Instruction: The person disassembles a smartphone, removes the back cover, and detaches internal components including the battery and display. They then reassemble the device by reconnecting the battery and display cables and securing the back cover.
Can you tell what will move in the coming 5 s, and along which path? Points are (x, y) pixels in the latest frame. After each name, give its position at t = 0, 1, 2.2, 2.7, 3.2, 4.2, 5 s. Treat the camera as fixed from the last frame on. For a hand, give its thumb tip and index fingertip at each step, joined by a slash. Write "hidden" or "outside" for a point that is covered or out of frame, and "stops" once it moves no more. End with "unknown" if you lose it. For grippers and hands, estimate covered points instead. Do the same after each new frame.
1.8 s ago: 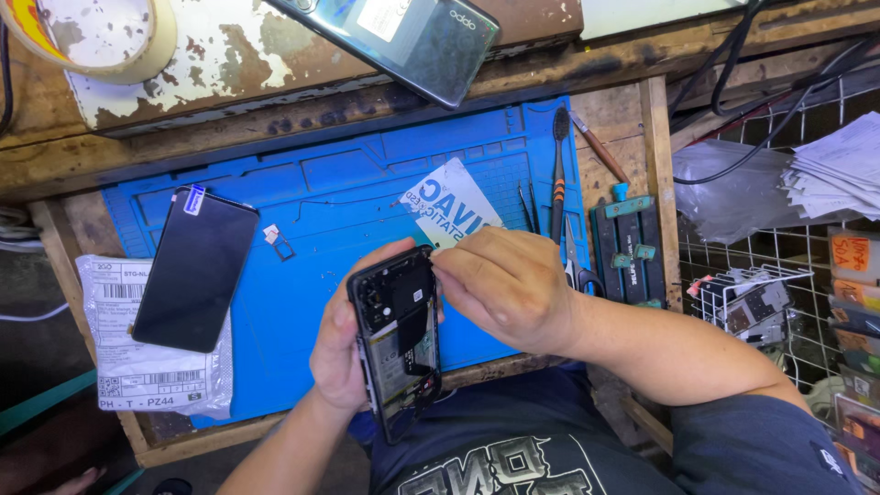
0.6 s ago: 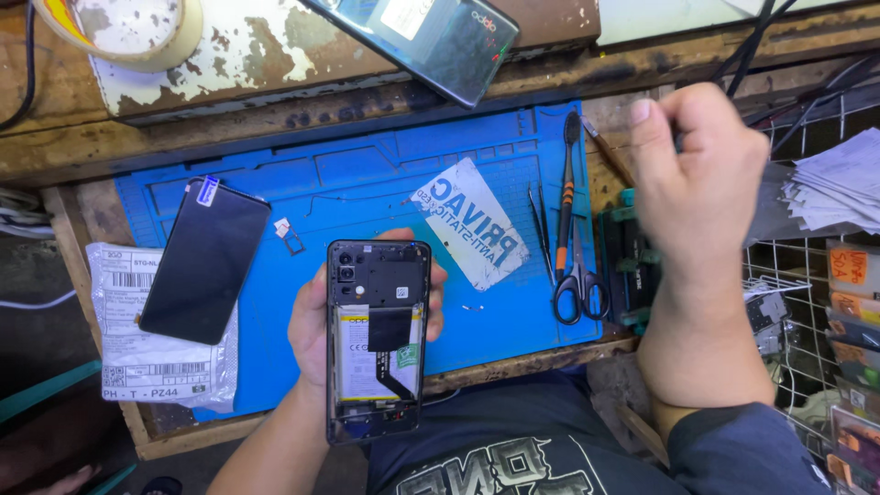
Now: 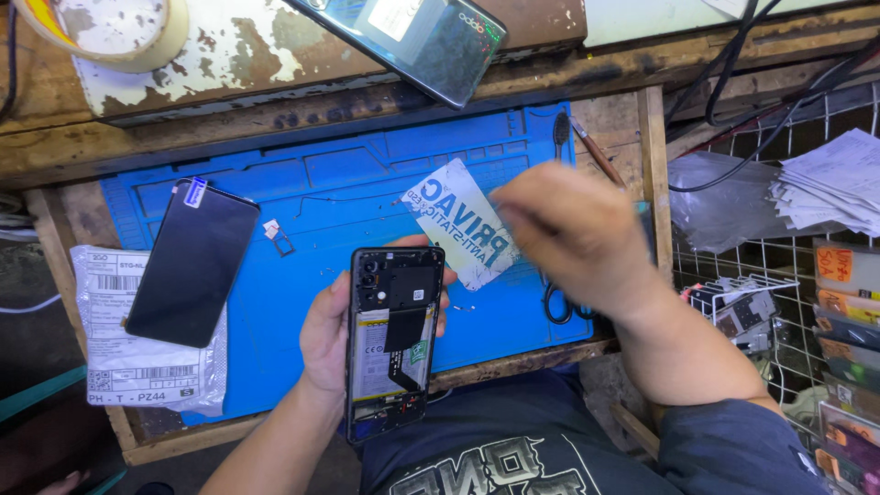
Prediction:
smartphone body with battery and display: (392, 344) (418, 345) (419, 347) (419, 348) (396, 347) (395, 342) (392, 328)
black plastic phone midframe: (393, 338) (423, 341) (424, 343) (423, 345) (398, 341) (396, 337) (395, 324)
silver metal pry tool: hidden hidden hidden hidden hidden (499, 275) (480, 261)
left hand: (338, 274)/(422, 240) (387, 290)/(442, 250) (396, 299)/(444, 256) (397, 299)/(445, 255) (348, 271)/(438, 245) (345, 270)/(433, 243) (340, 290)/(397, 231)
right hand: (509, 213)/(502, 197) (473, 270)/(477, 262) (469, 265)/(472, 260) (470, 277)/(474, 273) (524, 238)/(523, 240) (554, 304)/(556, 274) (484, 275)/(499, 255)

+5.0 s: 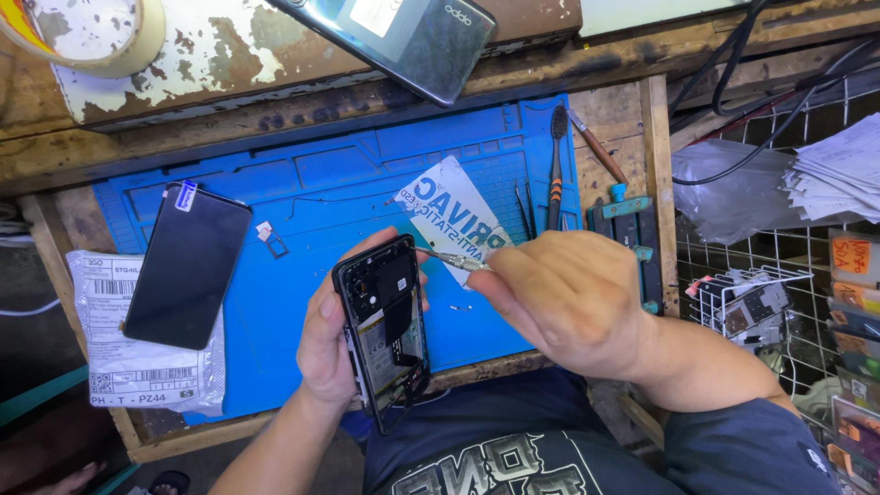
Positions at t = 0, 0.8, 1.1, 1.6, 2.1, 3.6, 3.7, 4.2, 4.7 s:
smartphone body with battery and display: (384, 333) (377, 324) (376, 324) (374, 322) (372, 321) (343, 351) (337, 353) (308, 351) (302, 357)
black plastic phone midframe: (386, 329) (382, 321) (381, 322) (378, 321) (378, 321) (385, 357) (391, 350) (414, 300) (422, 314)
silver metal pry tool: (470, 264) (469, 256) (467, 254) (463, 253) (462, 257) (390, 251) (395, 251) (429, 206) (430, 232)
left hand: (328, 297)/(388, 232) (325, 293)/(374, 224) (324, 296)/(373, 226) (319, 290)/(367, 221) (317, 292)/(362, 221) (315, 323)/(324, 267) (299, 322)/(324, 273) (213, 324)/(294, 263) (258, 334)/(284, 274)
right hand: (476, 278)/(489, 258) (471, 281)/(483, 251) (470, 268)/(475, 244) (464, 266)/(475, 241) (463, 270)/(465, 240) (403, 332)/(405, 225) (411, 321)/(408, 221) (444, 254)/(437, 179) (446, 256)/(437, 208)

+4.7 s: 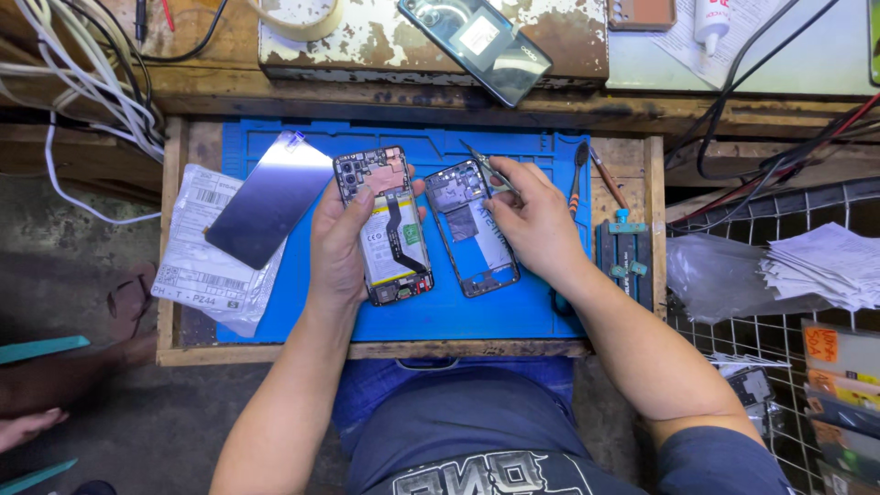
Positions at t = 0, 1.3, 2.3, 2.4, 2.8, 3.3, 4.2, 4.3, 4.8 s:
smartphone body with battery and display: (384, 227) (372, 228) (377, 227) (376, 227) (354, 219) (362, 221) (359, 223) (361, 222) (386, 232)
silver metal pry tool: (490, 168) (475, 201) stops
left hand: (368, 188)/(389, 164) (310, 211)/(360, 169) (324, 222)/(365, 173) (323, 223)/(364, 172) (277, 205)/(340, 155) (290, 206)/(354, 158) (284, 205)/(351, 156) (287, 206)/(356, 158) (325, 200)/(394, 167)
right hand: (492, 202)/(493, 162) (431, 268)/(432, 260) (434, 261)/(444, 263) (435, 257)/(445, 259) (435, 261)/(435, 252) (433, 263)/(436, 259) (428, 267)/(433, 237) (428, 264)/(432, 236) (455, 232)/(457, 218)

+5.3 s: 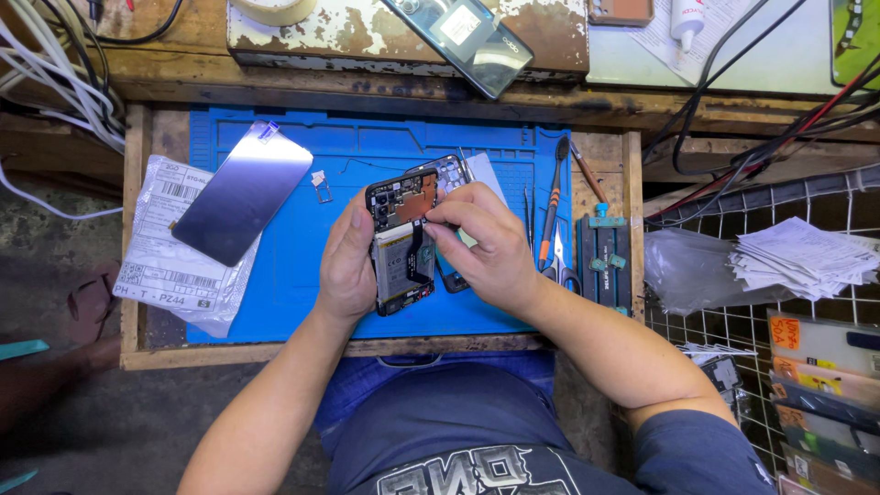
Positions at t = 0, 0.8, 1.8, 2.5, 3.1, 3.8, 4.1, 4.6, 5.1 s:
smartphone body with battery and display: (400, 243) (407, 248) (327, 269) (352, 264) (346, 286) (347, 279) (355, 287) (375, 287) (390, 283)
black plastic phone midframe: (458, 227) (458, 227) (458, 227) (458, 227) (458, 227) (458, 227) (458, 227) (458, 227) (477, 216)
left hand: (357, 208)/(407, 186) (371, 211)/(419, 196) (257, 243)/(264, 191) (298, 290)/(279, 261) (293, 306)/(279, 288) (326, 327)/(277, 262) (335, 333)/(292, 270) (356, 328)/(343, 254) (371, 324)/(361, 266)
right hand: (430, 230)/(431, 217) (432, 226)/(447, 220) (403, 342)/(375, 296) (424, 250)/(409, 244) (421, 278)/(412, 260) (412, 274)/(408, 240) (422, 293)/(415, 253) (429, 305)/(423, 273) (474, 287)/(473, 262)

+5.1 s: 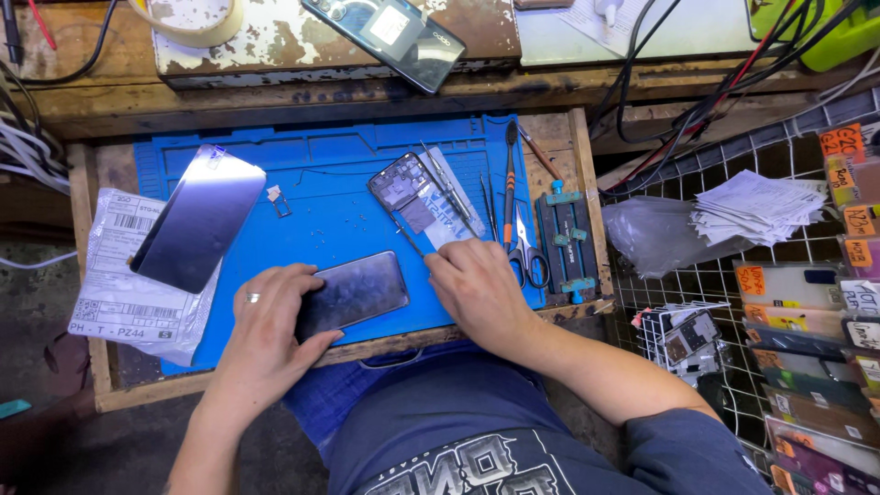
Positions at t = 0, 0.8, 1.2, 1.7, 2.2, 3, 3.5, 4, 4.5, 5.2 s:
black plastic phone midframe: (424, 214) (416, 193) (410, 189) (402, 193) (354, 234) (304, 280) (338, 295) (381, 290) (391, 289) (392, 289)
left hand: (336, 337)/(316, 281) (338, 335)/(314, 292) (337, 341)/(314, 299) (346, 345)/(336, 289) (384, 277)/(300, 206) (340, 322)/(288, 244) (359, 348)/(315, 259) (406, 343)/(362, 261) (424, 344)/(351, 254) (416, 344)/(365, 259)
right hand: (433, 285)/(427, 260) (464, 247)/(456, 226) (462, 232)/(452, 216) (455, 234)/(444, 218) (412, 282)/(400, 268) (431, 239)/(427, 228) (394, 243)/(399, 236) (369, 261)/(370, 263) (375, 264)/(374, 263) (386, 256)/(376, 257)

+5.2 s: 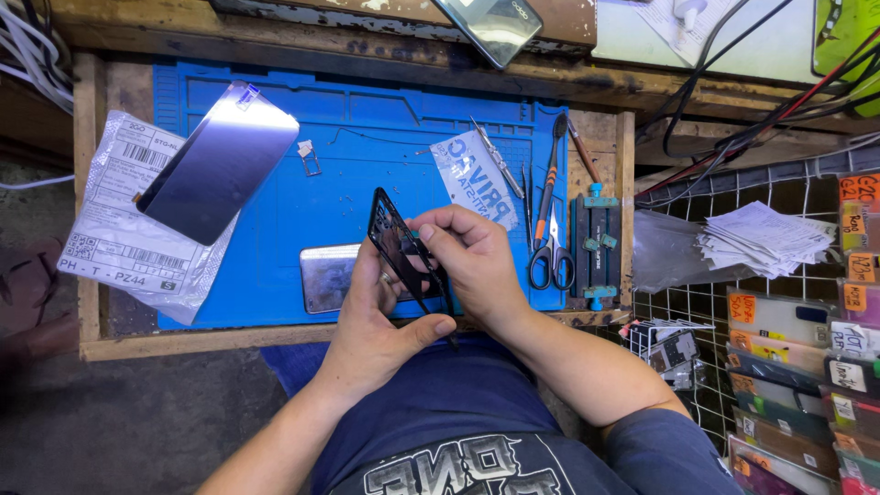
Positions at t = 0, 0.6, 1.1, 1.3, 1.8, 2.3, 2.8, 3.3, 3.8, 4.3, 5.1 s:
smartphone body with battery and display: (369, 276) (369, 276) (369, 276) (369, 276) (369, 276) (369, 276) (369, 276) (369, 276) (369, 276) (374, 274) (385, 269)
black plastic phone midframe: (413, 263) (415, 265) (422, 268) (419, 265) (416, 264) (427, 256) (428, 258) (428, 257) (447, 232) (454, 161) (461, 157)
left hand: (452, 325)/(405, 227) (454, 330)/(404, 224) (460, 336)/(409, 224) (455, 321)/(415, 224) (454, 310)/(413, 218) (459, 287)/(413, 204) (459, 286)/(415, 206) (457, 288)/(420, 210) (460, 298)/(427, 195) (382, 300)/(358, 237) (387, 309)/(391, 235)
right hand: (425, 228)/(412, 226) (419, 238)/(412, 237) (424, 236)/(418, 237) (441, 225)/(432, 217) (479, 213)/(477, 207) (455, 256)/(433, 249) (446, 262)/(427, 249) (441, 264)/(426, 244) (451, 254)/(441, 232) (431, 192)/(431, 173) (437, 194)/(436, 173)

